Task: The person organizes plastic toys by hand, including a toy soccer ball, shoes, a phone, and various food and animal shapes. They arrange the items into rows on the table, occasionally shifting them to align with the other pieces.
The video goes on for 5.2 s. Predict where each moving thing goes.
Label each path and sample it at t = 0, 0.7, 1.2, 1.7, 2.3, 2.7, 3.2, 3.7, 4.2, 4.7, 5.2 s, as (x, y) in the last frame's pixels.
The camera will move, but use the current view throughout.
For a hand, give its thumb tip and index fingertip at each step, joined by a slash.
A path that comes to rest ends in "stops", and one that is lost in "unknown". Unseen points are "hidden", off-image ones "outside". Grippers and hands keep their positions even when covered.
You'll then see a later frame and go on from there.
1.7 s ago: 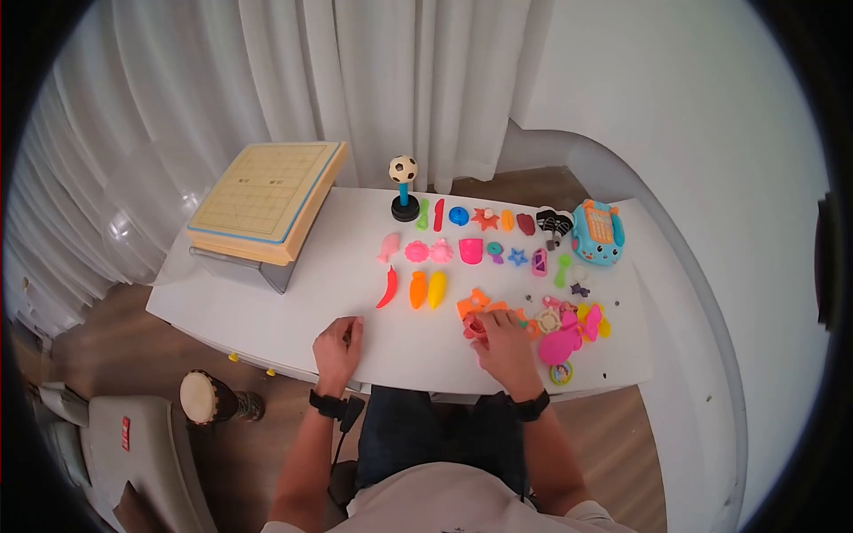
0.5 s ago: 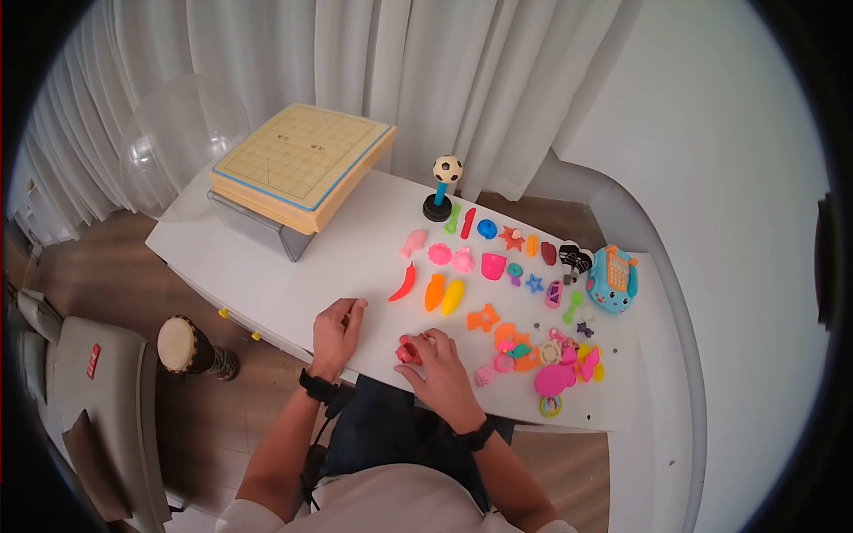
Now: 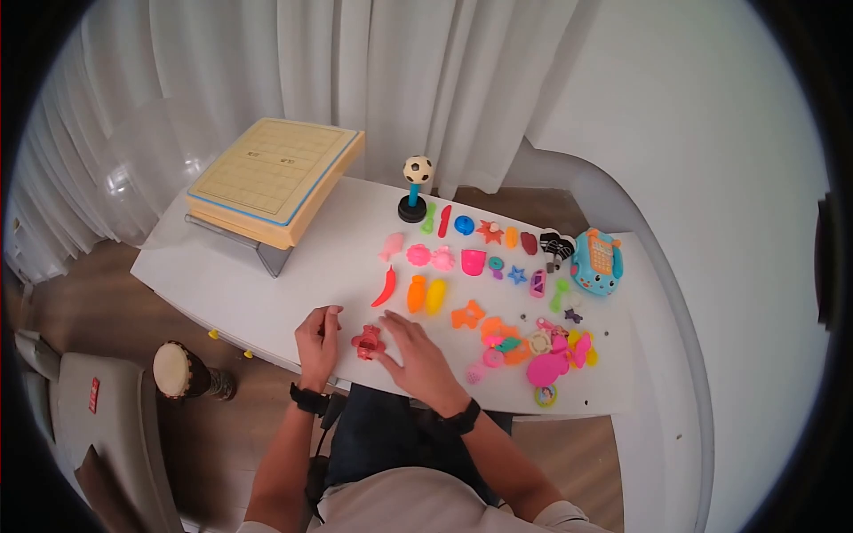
orange curved mold: (492, 328) hidden hidden hidden (487, 327) (496, 312) stops
teal leaf-shaped toy: (508, 344) (508, 344) (508, 344) (508, 344) (508, 344) (508, 344) (508, 344) (508, 344) (508, 344) (524, 324) (527, 331)
right hand: (380, 351)/(388, 318) (480, 313)/(477, 302) (473, 314)/(475, 298) (467, 310)/(468, 294) (480, 338)/(487, 311) (500, 308)/(506, 293) (508, 313)/(506, 299) (495, 305)/(507, 302) (521, 342)/(518, 321) (521, 339)/(524, 316) (525, 341)/(525, 318)

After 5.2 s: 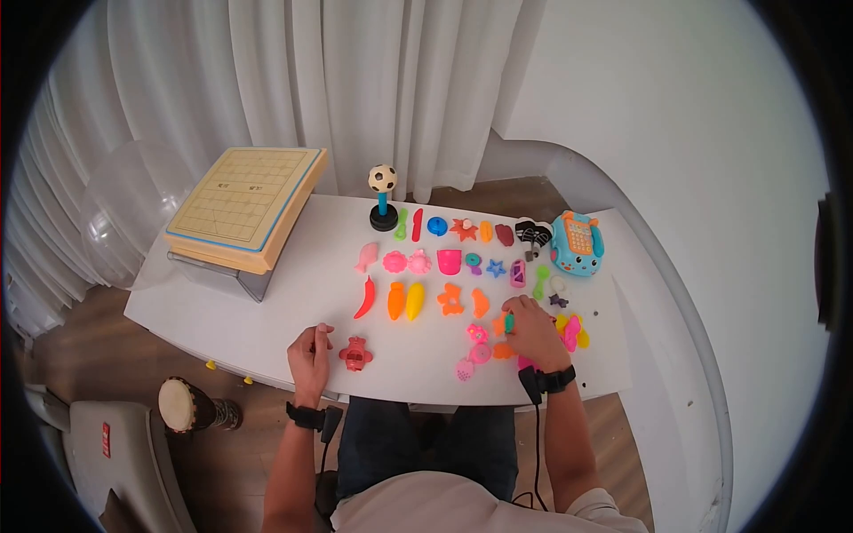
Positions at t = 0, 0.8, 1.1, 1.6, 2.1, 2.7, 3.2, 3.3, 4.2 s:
orange star-like mold: (500, 324) (523, 313) (515, 302) (504, 307) stops
orange animal mold: (503, 350) (503, 350) (503, 350) (503, 350) (503, 350) (503, 350) (503, 350) (502, 351) (524, 306)
teal leaf-shaped toy: (509, 322) (494, 331) stops
right hand: (511, 332)/(508, 310) (516, 318)/(521, 308) (522, 299)/(523, 294) (517, 296)/(518, 293) (518, 306)/(518, 292) (515, 294)/(512, 278) (515, 359)/(514, 331) (514, 357)/(509, 327) (525, 314)/(533, 289)

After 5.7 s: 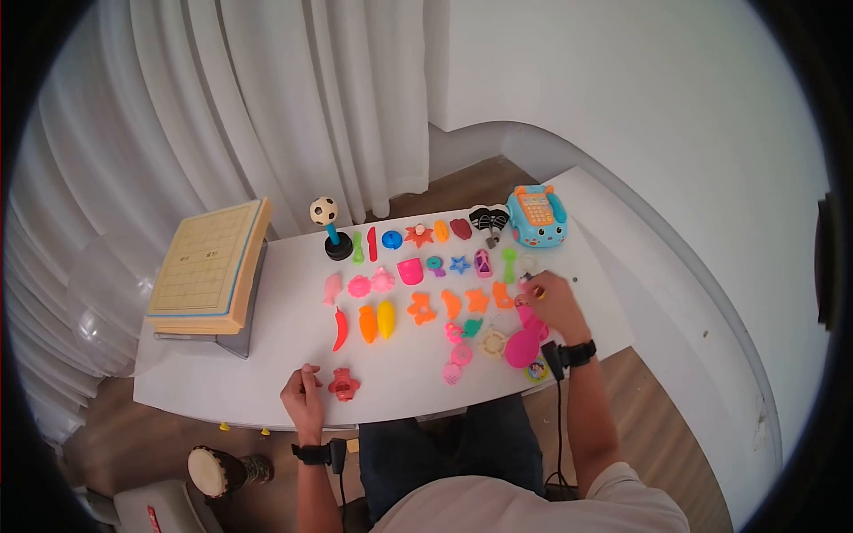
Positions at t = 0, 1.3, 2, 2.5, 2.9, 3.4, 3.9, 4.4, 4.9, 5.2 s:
tiny pink toy: (536, 292) (550, 265) stops
small dark purple figure: (528, 277) (562, 261) (561, 278) stops
pink toy slipper: (553, 306) (553, 306) (553, 306) (551, 302) (517, 316) (391, 370) (401, 369) (388, 362) (384, 365) (384, 369)
yellow toy slipper: (542, 306) (542, 306) (542, 306) (542, 306) (542, 306) (542, 306) (542, 306) (548, 305) (565, 331) (563, 339)
yellow toy slipper: (564, 308) (564, 308) (564, 308) (564, 308) (564, 308) (564, 308) (564, 308) (560, 298) (581, 325) (581, 333)
right hand: (526, 295)/(525, 293) (561, 267)/(565, 264) (569, 281)/(573, 280) (550, 314)/(562, 310) (521, 330)/(527, 327) (390, 375)/(404, 377) (525, 345)/(533, 342) (559, 320)/(562, 301) (574, 352)/(575, 339) (574, 346)/(595, 315)

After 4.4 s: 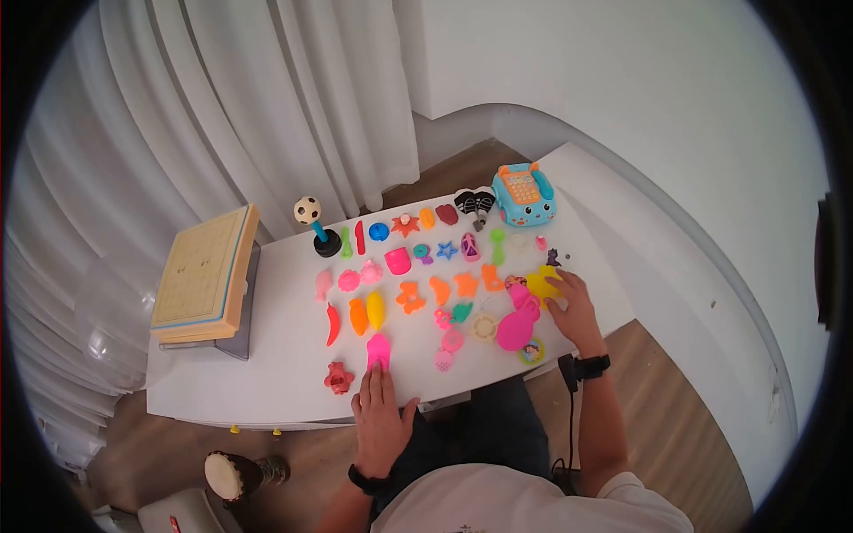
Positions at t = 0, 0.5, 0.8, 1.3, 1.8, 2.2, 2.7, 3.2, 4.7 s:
yellow toy slipper: (537, 285) (558, 311) (558, 319) (558, 319) (558, 319) (558, 319) (560, 319) (422, 348) (395, 353)
yellow toy slipper: (550, 277) (575, 303) (576, 312) (581, 317) (585, 316) (577, 315) (565, 313) (424, 336) (432, 348)
left hand: (415, 401)/(385, 370) (415, 404)/(391, 376) (409, 408)/(386, 382) (401, 413)/(384, 395) (402, 413)/(385, 396) (404, 415)/(389, 400) (404, 416)/(390, 403) (414, 405)/(388, 375) (427, 402)/(407, 372)
right hand: (552, 300)/(553, 279) (569, 331)/(570, 318) (570, 326)/(589, 292) (574, 312)/(570, 294) (583, 308)/(581, 297) (558, 310)/(550, 296) (559, 318)/(550, 300) (418, 343)/(407, 324) (434, 337)/(415, 325)

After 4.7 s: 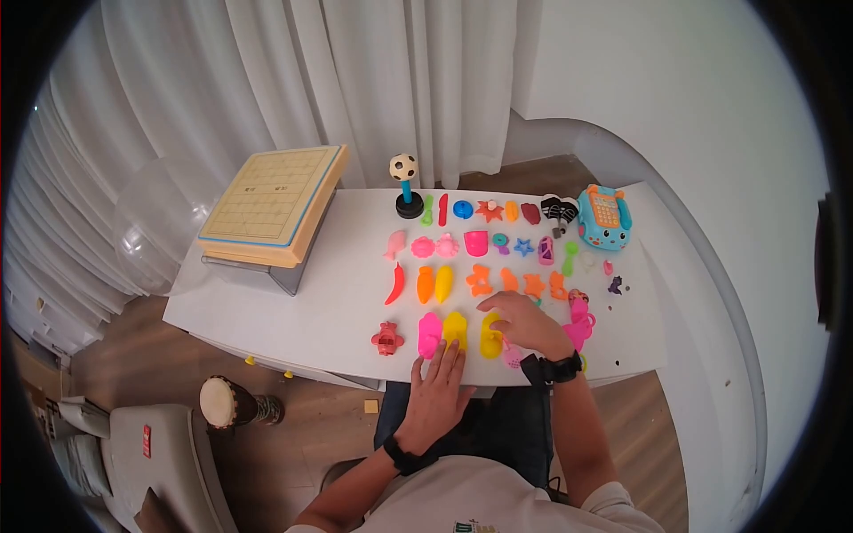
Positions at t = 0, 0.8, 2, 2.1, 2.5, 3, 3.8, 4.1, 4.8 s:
light pink strawberry-shaped toy: (512, 356) hidden (556, 350) (592, 340) (618, 337) stops
pink toy hand mirror: (578, 328) (578, 328) (578, 328) (578, 328) (578, 328) (575, 336) (574, 333) (578, 332) (520, 354)
left hand: (469, 387)/(461, 352) (457, 385)/(440, 350) (491, 380)/(496, 361) (488, 380)/(493, 361) (494, 387)/(500, 369) (423, 366)/(428, 349) (424, 371)/(428, 356) (428, 373)/(432, 357) (510, 376)/(516, 362)
right hand: (496, 325)/(482, 308) (485, 377)/(487, 356) (551, 361)/(562, 354) (583, 352)/(595, 342) (614, 342)/(623, 337) (551, 351)/(593, 326) (556, 349)/(581, 340) (562, 351)/(586, 339) (511, 390)/(537, 359)

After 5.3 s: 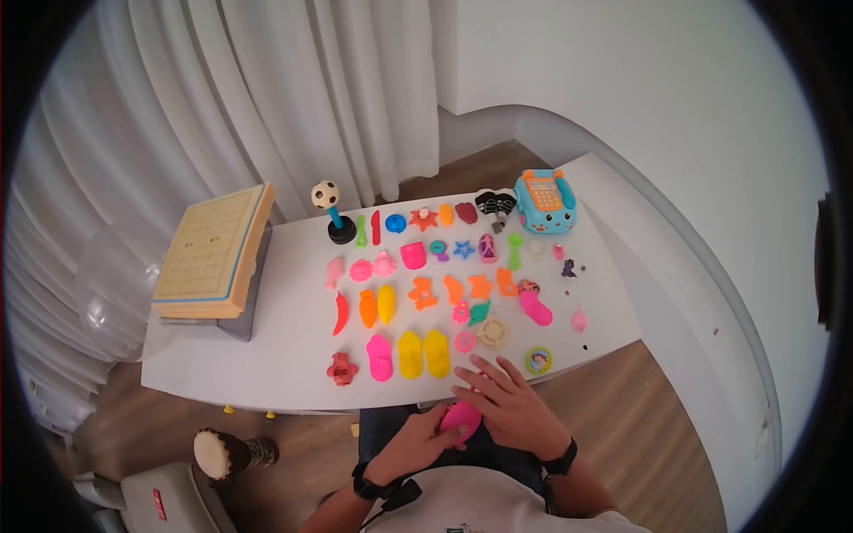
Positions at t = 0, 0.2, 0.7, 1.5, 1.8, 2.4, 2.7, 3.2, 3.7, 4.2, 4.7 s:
pink toy hand mirror: (461, 420) (463, 421) (587, 312) (591, 297) stops
cream wheel-shaped toy: (492, 332) (492, 332) (492, 332) (492, 332) (492, 332) (492, 332) (492, 332) (493, 329) (504, 346) stops
pink toy slipper: (536, 308) (536, 308) (536, 308) (536, 308) (536, 308) (536, 308) (536, 308) (539, 313) (536, 325) stops
green round picture toy: (537, 360) (537, 360) (537, 360) (537, 360) (537, 360) (537, 360) (537, 360) (537, 360) (537, 360) (540, 365) (562, 333)
left hand: (464, 428)/(462, 418) (465, 429)/(460, 419) (447, 412)/(446, 407) (447, 405)/(443, 393) (467, 372)/(465, 344) (475, 383)/(474, 353) (485, 390)/(485, 363) (499, 371)/(499, 339) (514, 382)/(510, 351) (519, 384)/(515, 351) (510, 391)/(508, 361)
right hand: (488, 412)/(462, 386) (496, 410)/(470, 393) (591, 335)/(602, 314) (588, 330)/(589, 317) (577, 339)/(579, 327) (567, 342)/(569, 329) (567, 328)/(570, 315) (552, 342)/(552, 327) (546, 352)/(544, 335) (535, 378)/(545, 356) (560, 344)/(575, 318)

